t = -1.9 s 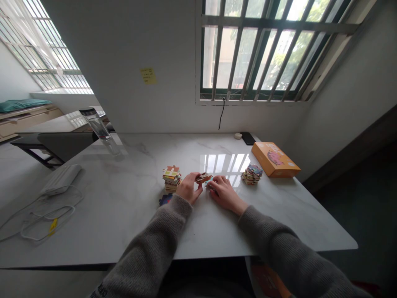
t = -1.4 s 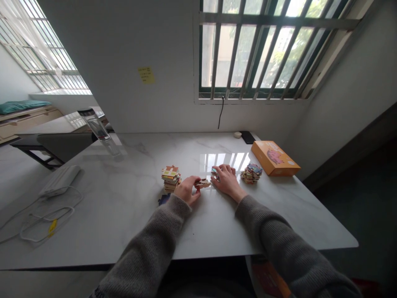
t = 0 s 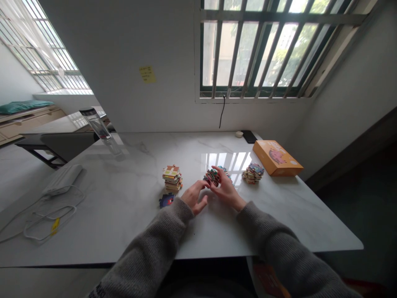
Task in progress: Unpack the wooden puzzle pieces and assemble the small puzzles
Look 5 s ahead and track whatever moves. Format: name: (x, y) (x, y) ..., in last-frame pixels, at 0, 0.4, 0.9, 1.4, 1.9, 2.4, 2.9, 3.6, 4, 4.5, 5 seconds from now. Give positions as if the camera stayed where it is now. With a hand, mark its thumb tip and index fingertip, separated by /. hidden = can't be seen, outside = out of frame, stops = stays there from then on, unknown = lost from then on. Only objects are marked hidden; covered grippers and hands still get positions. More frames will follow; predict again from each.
purple puzzle piece: hidden (208, 190) (211, 192) (209, 191) (203, 191) (169, 199) (167, 200) (167, 201) (165, 200) stops
teal and pink puzzle piece: hidden hidden (205, 181) (208, 178) (209, 179) (205, 189) (206, 188) (208, 188) (206, 188) (204, 192) (244, 167)
left hand: (206, 198)/(211, 187) (202, 191)/(206, 187) (204, 197)/(207, 187) (207, 199)/(207, 185) (196, 195)/(198, 185) (164, 208)/(165, 194) (160, 207)/(163, 195) (161, 203)/(164, 193) (194, 200)/(198, 191) (200, 197)/(202, 190) (197, 197)/(201, 189)
right hand: (211, 183)/(211, 167) (210, 187)/(207, 173) (209, 184)/(206, 175) (209, 182)/(208, 170) (211, 182)/(210, 171) (209, 189)/(204, 178) (209, 187)/(207, 181) (210, 194)/(208, 189) (209, 194)/(207, 187) (208, 197)/(205, 191) (244, 172)/(246, 168)

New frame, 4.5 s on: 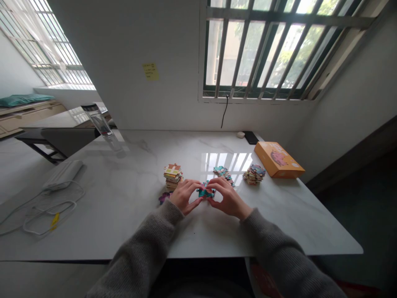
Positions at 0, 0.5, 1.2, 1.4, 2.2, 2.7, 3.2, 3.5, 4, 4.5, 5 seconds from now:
teal and pink puzzle piece: (205, 192) (245, 168) (256, 169) (256, 169) (256, 169) hidden hidden hidden hidden hidden hidden
turquoise patterned puzzle piece: hidden (209, 188) (209, 188) (207, 188) (209, 185) (257, 166) stops
blue-purple puzzle piece: hidden hidden hidden hidden hidden (209, 188) (209, 188) (211, 188) (209, 187) (209, 190) (218, 182)
left hand: (200, 197)/(203, 190) (197, 196)/(201, 189) (197, 197)/(201, 195) (197, 197)/(201, 195) (198, 197)/(203, 187) (197, 197)/(201, 195) (203, 200)/(207, 198) (204, 196)/(208, 190) (202, 194)/(206, 191) (202, 197)/(207, 192) (202, 194)/(207, 179)
right hand: (209, 197)/(206, 191) (245, 172)/(247, 168) (236, 178)/(233, 177) (212, 196)/(209, 190) (216, 192)/(214, 185) (260, 171)/(262, 167) (258, 171)/(262, 170) (249, 172)/(249, 170) (214, 193)/(210, 190) (212, 198)/(209, 190) (220, 188)/(218, 181)

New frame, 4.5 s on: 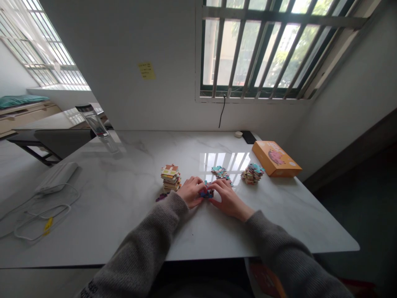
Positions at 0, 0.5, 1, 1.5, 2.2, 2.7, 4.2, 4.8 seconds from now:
blue-purple puzzle piece: (207, 190) (216, 182) (251, 166) (254, 168) (250, 168) (256, 167) hidden hidden
blue and orange puzzle piece: hidden (207, 187) (207, 189) (207, 189) (207, 188) (206, 185) (254, 167) (254, 167)
left hand: (200, 198)/(205, 193) (200, 194)/(206, 180) (200, 199)/(206, 188) (201, 196)/(206, 188) (202, 195)/(207, 188) (200, 193)/(206, 183) (201, 195)/(206, 186) (202, 196)/(205, 190)
right hand: (211, 198)/(207, 190) (218, 189)/(216, 181) (250, 170)/(253, 166) (253, 171)/(258, 168) (243, 174)/(245, 164) (231, 173)/(228, 170) (257, 171)/(259, 171) (222, 189)/(217, 187)

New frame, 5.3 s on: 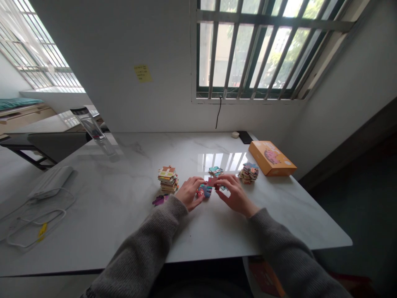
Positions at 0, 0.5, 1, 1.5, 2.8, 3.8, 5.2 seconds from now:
dusty pink puzzle piece: (213, 182) (252, 166) stops
red and navy puzzle piece: (204, 191) (203, 191) (205, 189) (206, 190) (163, 202) hidden hidden
blue, green and purple puzzle piece: hidden hidden hidden hidden (202, 190) (206, 188) (163, 201)
left hand: (202, 195)/(206, 186) (199, 198)/(203, 191) (201, 193)/(204, 185) (203, 194)/(205, 189) (155, 208)/(158, 201) (177, 204)/(181, 206) (157, 206)/(159, 201)
right hand: (219, 188)/(216, 185) (252, 171)/(254, 169) (233, 180)/(230, 174) (212, 196)/(210, 189) (209, 198)/(206, 193) (211, 193)/(210, 183) (208, 196)/(202, 187)

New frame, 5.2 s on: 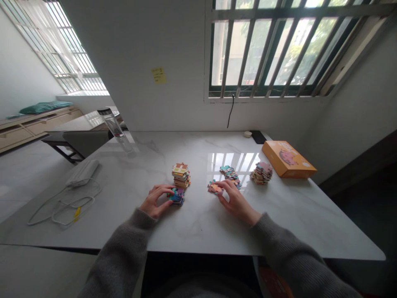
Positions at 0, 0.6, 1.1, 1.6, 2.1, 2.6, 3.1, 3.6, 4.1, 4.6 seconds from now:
orange and teal puzzle piece: (215, 187) (214, 187) (205, 200) (206, 198) (264, 165) (262, 167) (262, 167) (262, 167) (262, 167) hidden
pink puzzle piece with teal tips: hidden hidden (214, 186) (214, 186) (214, 186) (214, 186) (213, 187) (205, 199) (205, 198) (262, 165)
left hand: (171, 200)/(172, 195) (171, 201)/(172, 196) (195, 207)/(199, 199) (202, 205)/(205, 198) (196, 201)/(201, 198) (195, 201)/(201, 200) (195, 200)/(200, 199) (200, 205)/(203, 200) stops
right hand: (219, 193)/(213, 184) (219, 192)/(216, 189) (211, 207)/(205, 193) (212, 205)/(208, 193) (263, 170)/(264, 168) (266, 170)/(266, 167) (217, 194)/(216, 188) (210, 207)/(206, 200) (212, 205)/(210, 199) (264, 170)/(266, 167)

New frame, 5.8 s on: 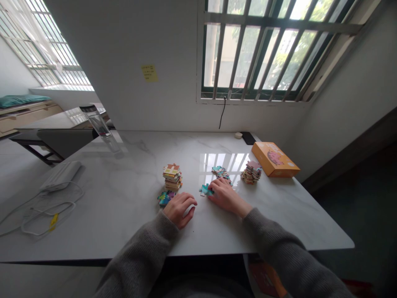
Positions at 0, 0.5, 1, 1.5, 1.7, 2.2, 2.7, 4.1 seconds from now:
blue, green and purple puzzle piece: (165, 197) (165, 197) (165, 197) (165, 197) (165, 197) (169, 197) (166, 193) (145, 191)
teal puzzle piece: (207, 190) (199, 204) (200, 203) (248, 165) (256, 164) stops
left hand: (192, 207)/(196, 206) (195, 211)/(198, 204) (195, 210)/(198, 205) (191, 207)/(197, 205) (191, 206)/(197, 204) (174, 204)/(172, 189) (171, 203)/(174, 198) (218, 190)/(220, 176)
right hand: (209, 197)/(208, 192) (205, 212)/(202, 205) (205, 212)/(202, 203) (247, 172)/(249, 167) (257, 169)/(259, 167) (248, 176)/(246, 171) (230, 185)/(224, 181) (225, 187)/(226, 174)

